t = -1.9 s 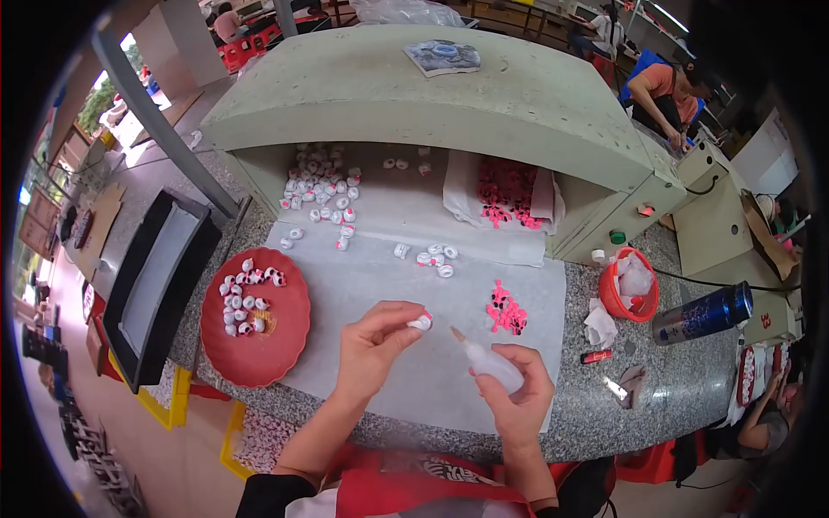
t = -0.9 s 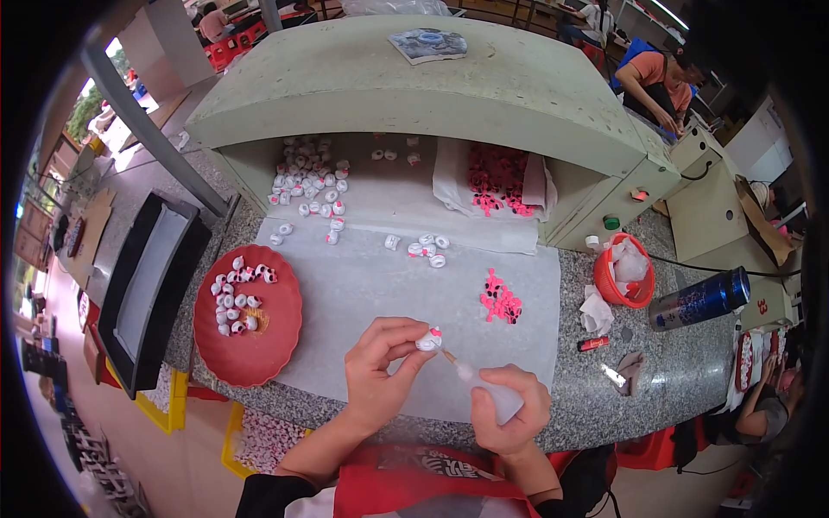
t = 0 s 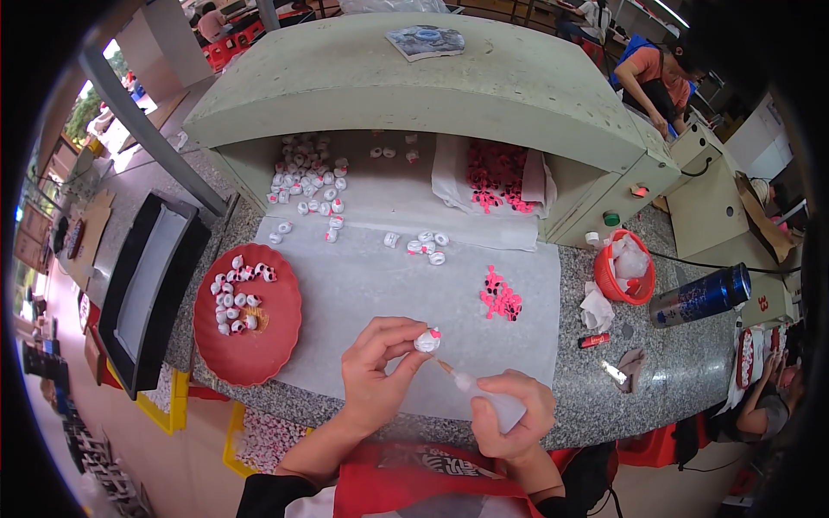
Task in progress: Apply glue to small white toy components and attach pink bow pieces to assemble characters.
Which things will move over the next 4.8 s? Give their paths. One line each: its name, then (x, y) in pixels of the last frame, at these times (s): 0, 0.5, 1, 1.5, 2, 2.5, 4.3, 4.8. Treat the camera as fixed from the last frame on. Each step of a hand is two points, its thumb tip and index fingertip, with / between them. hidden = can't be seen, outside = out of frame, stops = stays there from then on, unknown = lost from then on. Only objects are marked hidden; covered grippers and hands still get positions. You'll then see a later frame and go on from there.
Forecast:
translucent glue bottle: (495, 403) (595, 319) (473, 399) (502, 393) (570, 357) (519, 406) (510, 414) (531, 350)
white toy head: (427, 341) (460, 356) (457, 356) (454, 356) (451, 355) (440, 353) hidden (425, 350)
crumpled white tissue: (596, 307) (596, 299) (435, 358) (459, 357) (600, 306) stops
left hand: (423, 353)/(422, 329) (453, 369)/(452, 336) (447, 372)/(452, 351) (446, 379)/(449, 354) (448, 373)/(448, 339) (439, 371)/(436, 339) unknown
right hand: (474, 395)/(485, 378) (593, 319)/(601, 316) (478, 381)/(464, 372) (486, 376)/(472, 368) (552, 357)/(572, 325) (491, 402)/(512, 380) (487, 405)/(501, 392) (520, 357)/(523, 341)

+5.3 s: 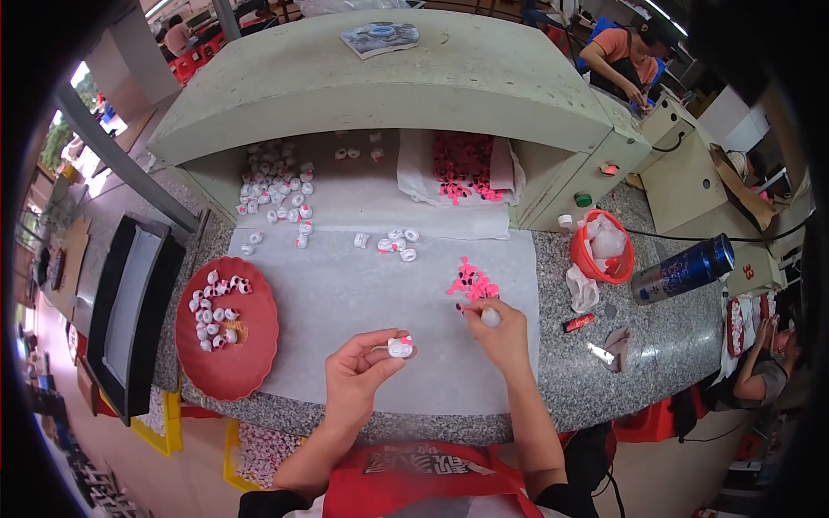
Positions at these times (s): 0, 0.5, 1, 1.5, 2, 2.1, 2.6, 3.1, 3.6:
translucent glue bottle: (491, 316) (476, 368) (473, 376) (467, 376) (458, 375) (458, 375) (460, 371) (454, 367) (467, 369)
white toy head: (400, 347) (423, 355) (424, 359) (421, 362) (414, 365) (414, 365) (416, 365) (413, 350) (424, 372)
pink and black bow piece: (460, 307) (424, 364) (425, 368) (426, 364) (420, 367) (419, 366) (421, 367) (414, 353) hidden
left hand: (400, 362)/(394, 332) (420, 371)/(422, 346) (419, 373)/(422, 349) (417, 374)/(417, 354) (411, 372)/(411, 354) (411, 372)/(411, 355) (410, 375)/(414, 354) (407, 355)/(408, 335) (418, 384)/(418, 360)
right hand: (475, 312)/(474, 309) (441, 365)/(445, 355) (440, 370)/(445, 364) (432, 371)/(439, 356) (422, 373)/(433, 361) (423, 374)/(434, 361) (423, 374)/(436, 363) (420, 362)/(425, 347) (426, 380)/(429, 359)

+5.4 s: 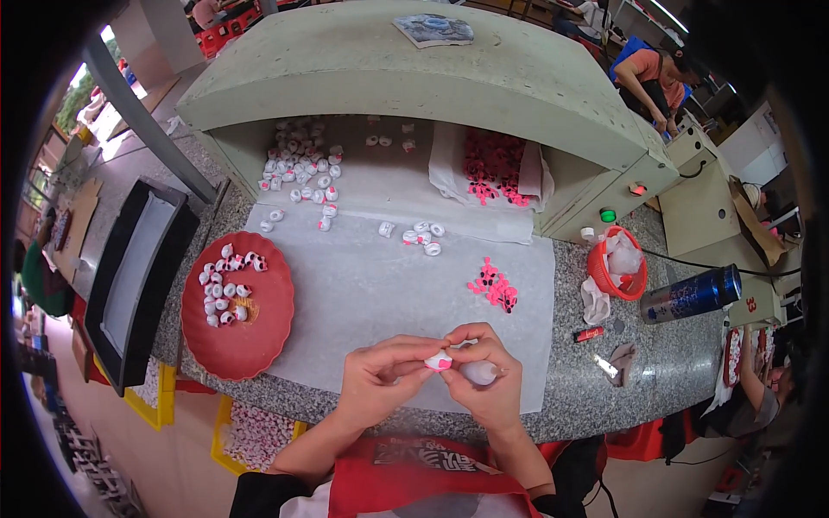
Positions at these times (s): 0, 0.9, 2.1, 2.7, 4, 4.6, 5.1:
translucent glue bottle: (481, 372) (478, 366) (482, 337) (483, 348) (501, 386) stops
white toy head: (439, 361) (439, 357) (249, 259) hidden hidden hidden hidden
white toy head: (386, 228) (386, 228) (386, 228) (406, 263) (431, 332) stops
right hand: (442, 372)/(446, 354) (442, 366)/(448, 351) (446, 334)/(456, 321) (465, 349)/(481, 330) (478, 378)/(495, 361) stops

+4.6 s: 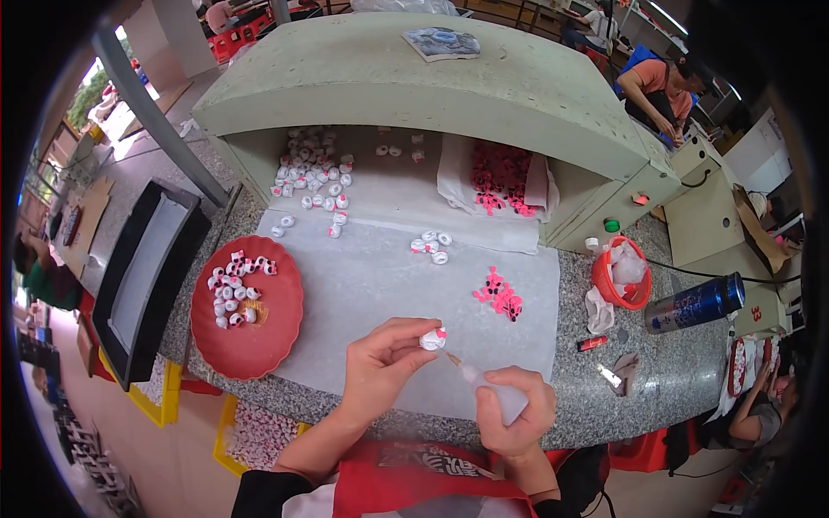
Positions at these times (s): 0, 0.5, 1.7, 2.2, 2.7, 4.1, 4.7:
translucent glue bottle: (501, 396) (503, 394) (523, 324) (501, 373) (504, 369) (502, 376) (507, 367)
white toy head: (433, 339) (434, 341) (458, 346) (457, 342) (461, 352) (457, 355) (468, 372)
pink and black bow piece: hidden hidden (507, 314) (458, 360) (453, 361) (453, 360) hidden
left hand: (430, 355)/(433, 323) (428, 356)/(430, 322) (443, 360)/(447, 330) (447, 357)/(454, 328) (447, 368)/(456, 341) (443, 362)/(449, 338) (459, 382)/(458, 354)
right hand: (480, 387)/(493, 374) (483, 388)/(498, 373) (518, 325)/(526, 317) (473, 363)/(475, 355) (464, 363)/(470, 358) (462, 366)/(466, 354) (468, 372)/(470, 361)

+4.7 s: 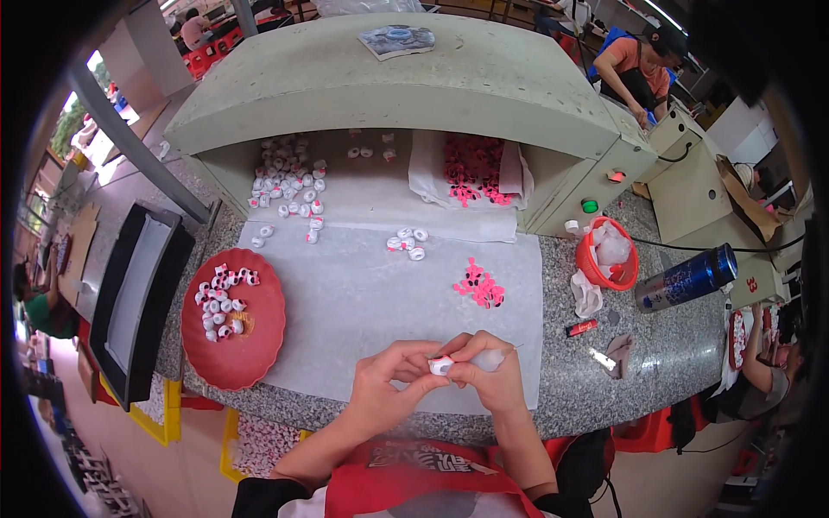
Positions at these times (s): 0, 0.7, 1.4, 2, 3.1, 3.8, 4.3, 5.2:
translucent glue bottle: (488, 359) (461, 339) (482, 339) (479, 347) (471, 360) (493, 346) (497, 346) (484, 407)
white toy head: (394, 242) (394, 242) (398, 313) (422, 344) (424, 360) (427, 364) (420, 359) (413, 358)
left hand: (441, 376)/(437, 349) (290, 289)/(277, 269) (398, 325)/(399, 289) (420, 359)/(417, 326) (426, 371)/(425, 342) (430, 379)/(431, 349) (423, 373)/(427, 350) (417, 374)/(413, 345)
right hand: (449, 366)/(450, 355) (429, 339)/(437, 332) (469, 350)/(484, 322) (452, 350)/(471, 330) (444, 354)/(450, 348) (455, 351)/(463, 334) (474, 352)/(486, 325) (462, 406)/(476, 383)

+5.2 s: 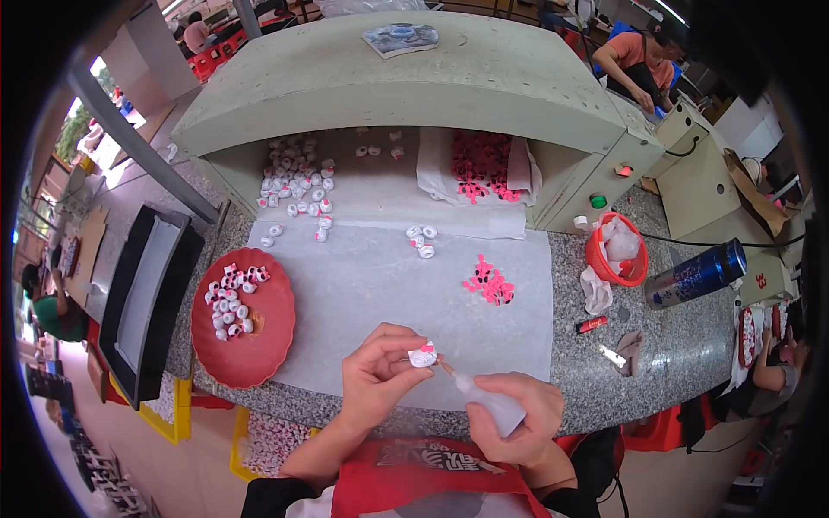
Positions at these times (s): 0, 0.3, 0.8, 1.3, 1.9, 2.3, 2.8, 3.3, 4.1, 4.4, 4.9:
translucent glue bottle: (494, 404) (494, 406) (493, 410) (491, 408) (536, 354) (492, 349) (490, 348) (493, 351) (489, 354) (479, 357) (511, 342)
white toy head: (422, 355) (423, 357) (425, 359) (423, 357) (426, 354) (440, 368) (439, 371) (442, 375) (438, 374) (430, 373) (430, 344)
left hand: (427, 371)/(422, 342) (427, 372)/(423, 344) (427, 374)/(427, 348) (426, 373)/(425, 347) (425, 371)/(424, 341) (434, 382)/(443, 348) (433, 383)/(445, 352) (436, 385)/(452, 356) (435, 384)/(445, 356) (429, 383)/(434, 355) (431, 351)/(434, 331)
right hand: (471, 403)/(486, 379) (471, 403)/(485, 381) (471, 405)/(480, 385) (473, 403)/(478, 385) (516, 366)/(517, 343) (456, 366)/(450, 354) (452, 365)/(451, 365) (457, 369)/(457, 369) (453, 372)/(454, 370) (446, 372)/(447, 371) (488, 353)/(496, 332)

